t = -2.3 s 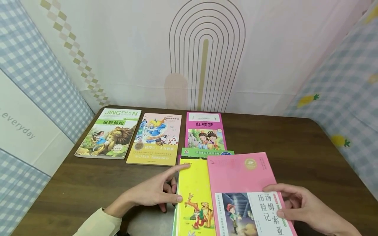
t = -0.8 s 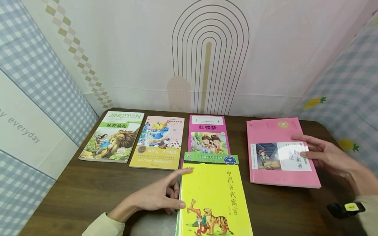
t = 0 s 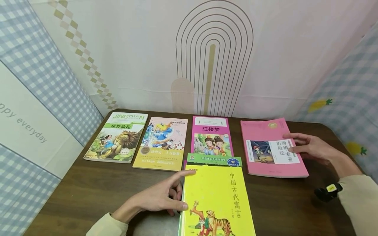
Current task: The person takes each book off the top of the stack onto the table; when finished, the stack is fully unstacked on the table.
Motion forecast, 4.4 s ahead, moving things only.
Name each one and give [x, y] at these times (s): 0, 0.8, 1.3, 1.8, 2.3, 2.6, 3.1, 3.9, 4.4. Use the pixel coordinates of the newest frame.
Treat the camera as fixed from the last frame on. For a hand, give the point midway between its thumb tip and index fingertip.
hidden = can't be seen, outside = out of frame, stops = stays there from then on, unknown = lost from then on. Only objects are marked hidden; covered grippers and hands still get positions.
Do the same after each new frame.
yellow book with tiger: [217, 206] [217, 206] [217, 206] [217, 206] [220, 206] [226, 207] [232, 210] [254, 203] [284, 192]
right hand: [284, 142] [282, 142] [278, 140] [243, 196] [240, 199] [246, 200] [257, 209] [280, 201] [308, 185]

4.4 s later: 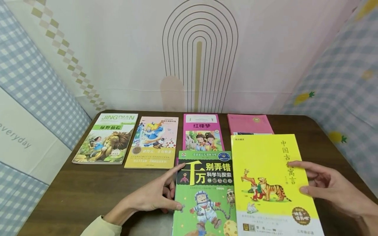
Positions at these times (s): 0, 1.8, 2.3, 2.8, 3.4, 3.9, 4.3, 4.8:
yellow book with tiger: [273, 182] hidden hidden [310, 148] [307, 143] [303, 145] stops

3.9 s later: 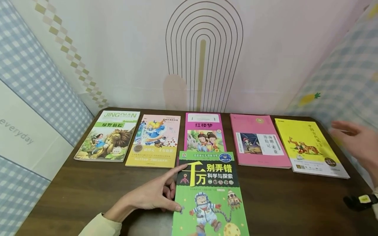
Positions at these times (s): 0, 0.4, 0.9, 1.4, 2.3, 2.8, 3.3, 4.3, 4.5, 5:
green astronaut book: [209, 195] [209, 195] [209, 195] [199, 199] [183, 201] [181, 201] [165, 201] [121, 208] [109, 216] [93, 221]
left hand: [187, 183] [188, 181] [186, 182] [178, 184] [164, 188] [160, 188] [144, 190] [95, 204] [84, 209] [69, 214]
right hand: [335, 124] [290, 139] [249, 171] [235, 183] [225, 188] [223, 188] [224, 188] [227, 185] stops

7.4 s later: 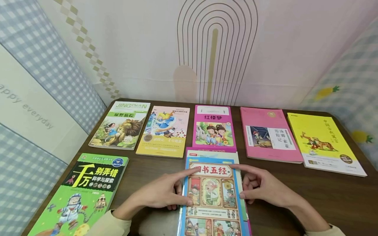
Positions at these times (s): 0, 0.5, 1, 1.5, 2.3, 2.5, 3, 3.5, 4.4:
blue illustrated classics book: [211, 197] [210, 197] [201, 197] [199, 196] [198, 197] [193, 197] [188, 196] [166, 195] [147, 199]
left hand: [198, 185] [198, 184] [188, 183] [188, 183] [186, 187] [182, 187] [174, 185] [151, 184] [136, 188]

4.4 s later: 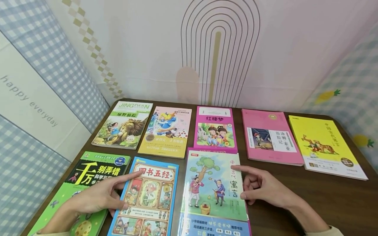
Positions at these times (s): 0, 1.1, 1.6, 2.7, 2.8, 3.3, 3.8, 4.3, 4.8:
pale green fables book: [214, 193] [214, 193] [214, 193] [227, 196] [229, 196] [253, 195] [290, 201] [290, 206] [286, 204]
left hand: [137, 187] [175, 178] [190, 171] [197, 177] stops
right hand: [238, 179] [238, 179] [235, 180] [249, 188] [251, 188] [278, 185] [316, 188] [315, 196] [306, 196]

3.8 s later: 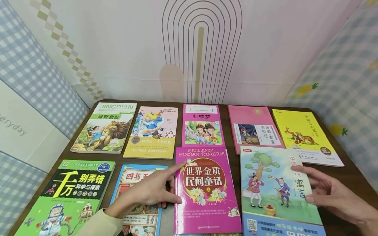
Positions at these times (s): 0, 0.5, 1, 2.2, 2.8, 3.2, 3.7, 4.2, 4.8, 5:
magenta folk tales book: [205, 187] [205, 187] [205, 187] [206, 188] [204, 193] [204, 193] [209, 193] [217, 194] [224, 192] [227, 192]
left hand: [188, 178] [188, 179] [187, 179] [188, 179] [187, 183] [186, 183] [184, 179] [184, 184] stops
right hand: [300, 180] [299, 186] [291, 187] [232, 179] [229, 185] [222, 180] [224, 180] [232, 189] [242, 188] [246, 187]

